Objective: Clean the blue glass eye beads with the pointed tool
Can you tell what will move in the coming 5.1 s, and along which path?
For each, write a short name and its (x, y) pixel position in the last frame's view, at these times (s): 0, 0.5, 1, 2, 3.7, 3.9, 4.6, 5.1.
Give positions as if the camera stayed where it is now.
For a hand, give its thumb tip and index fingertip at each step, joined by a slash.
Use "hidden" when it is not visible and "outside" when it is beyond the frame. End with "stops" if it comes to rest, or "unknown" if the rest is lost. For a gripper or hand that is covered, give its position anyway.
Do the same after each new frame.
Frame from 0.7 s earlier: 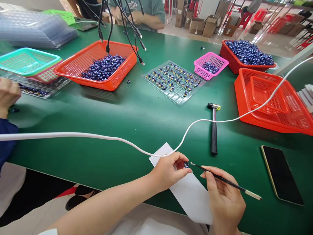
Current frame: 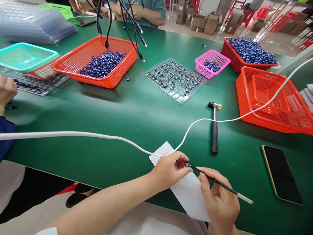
black pointed tweezers: (222, 185) (221, 184) (219, 182) (217, 181) hidden hidden (205, 174) (200, 162)
blue glass eye bead: (187, 164) (187, 164) (187, 164) (187, 164) (94, 116) stops
left hand: (191, 171)/(188, 163) (191, 171)/(188, 163) (190, 169)/(188, 163) (190, 169)/(188, 162) (129, 94)/(129, 87) (137, 82)/(133, 76) (159, 154)/(167, 151) (164, 176)/(176, 169)

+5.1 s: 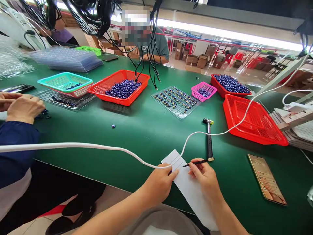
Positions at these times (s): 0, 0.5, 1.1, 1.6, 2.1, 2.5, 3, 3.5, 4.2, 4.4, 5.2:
black pointed tweezers: (199, 163) (199, 163) (197, 162) (198, 162) (219, 171) (218, 170) (215, 172) (210, 170) (216, 169) (222, 175) (218, 179)
blue glass eye bead: hidden hidden hidden hidden (177, 166) (189, 163) (191, 168) (189, 169) (191, 170) (191, 167) (190, 168)
left hand: (170, 176)/(179, 171) (171, 177)/(180, 171) (170, 177)/(180, 171) (171, 177)/(179, 170) (179, 171)/(179, 167) (191, 166)/(190, 162) (191, 173)/(193, 165) (192, 174)/(194, 164) (194, 175)/(194, 171) (194, 173)/(194, 167) (192, 172)/(192, 166)
right hand: (191, 163)/(191, 162) (192, 163)/(191, 163) (190, 162)/(191, 162) (192, 163)/(192, 163) (210, 172)/(209, 169) (211, 167)/(209, 166) (207, 173)/(205, 168) (203, 171)/(201, 168) (212, 168)/(210, 166) (210, 172)/(210, 169) (203, 176)/(202, 170)

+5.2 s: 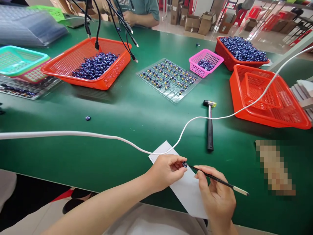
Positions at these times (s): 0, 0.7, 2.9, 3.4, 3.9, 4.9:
black pointed tweezers: (219, 180) (217, 178) hidden hidden (203, 173) (192, 156)
blue glass eye bead: (184, 164) (184, 165) hidden hidden hidden (106, 117)
left hand: (186, 170)/(188, 161) (185, 170)/(188, 163) (113, 130)/(119, 124) (131, 87)/(128, 81) (143, 94)/(143, 93) (164, 178)/(171, 164)

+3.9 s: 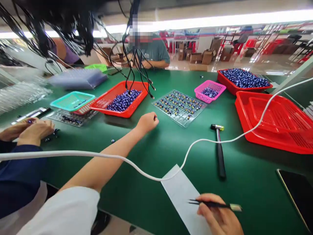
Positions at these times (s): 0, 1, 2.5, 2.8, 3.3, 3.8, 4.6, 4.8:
black pointed tweezers: (215, 205) (203, 183) (203, 184) (213, 185) (228, 197) (219, 195) (232, 205) (232, 211)
blue glass eye bead: hidden hidden hidden hidden (188, 200) (193, 193) (191, 190) (192, 189)
left hand: (157, 121)/(156, 120) (175, 208)/(182, 192) (177, 209)/(182, 192) (173, 203)/(180, 192) (196, 203)/(193, 191) (199, 201)/(194, 191) (194, 197)/(197, 187) (195, 197)/(197, 187)
right hand: (199, 205)/(197, 201) (193, 185)/(195, 181) (194, 184)/(196, 182) (204, 186)/(204, 183) (222, 195)/(221, 192) (213, 195)/(211, 191) (215, 201)/(217, 194) (212, 205)/(214, 198)

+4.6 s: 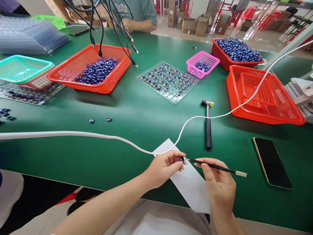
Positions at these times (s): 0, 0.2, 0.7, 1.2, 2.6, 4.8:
black pointed tweezers: (217, 167) (216, 172) (215, 173) (214, 172) (211, 185) hidden
blue glass eye bead: (182, 159) (183, 159) (182, 159) (182, 159) (180, 157) (129, 130)
left hand: (184, 165)/(186, 157) (185, 165)/(186, 157) (185, 166)/(187, 157) (185, 166)/(187, 158) (185, 164)/(183, 157) (128, 133)/(134, 127)
right hand: (203, 166)/(204, 161) (200, 169)/(202, 164) (197, 170)/(199, 164) (197, 169)/(198, 164) (199, 174)/(195, 171) unknown

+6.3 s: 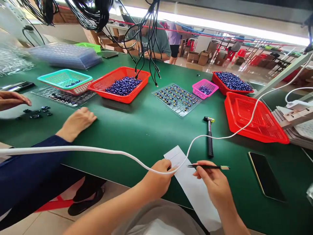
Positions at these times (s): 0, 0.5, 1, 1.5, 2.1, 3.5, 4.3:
black pointed tweezers: (208, 167) (198, 162) (198, 161) (198, 160) (216, 164) (207, 167) (212, 173)
blue glass eye bead: hidden (171, 168) (171, 168) (171, 168) (174, 164) (186, 169) (185, 165)
left hand: (170, 173)/(178, 171) (172, 171)/(179, 168) (171, 172)/(179, 167) (172, 171)/(179, 167) (174, 167)/(178, 165) (191, 172)/(192, 169) (187, 169)/(186, 164)
right hand: (200, 167)/(198, 164) (190, 163)/(190, 162) (190, 162)/(190, 161) (190, 161)/(190, 161) (207, 164)/(205, 163) (201, 168)/(199, 164) (199, 172)/(199, 166)

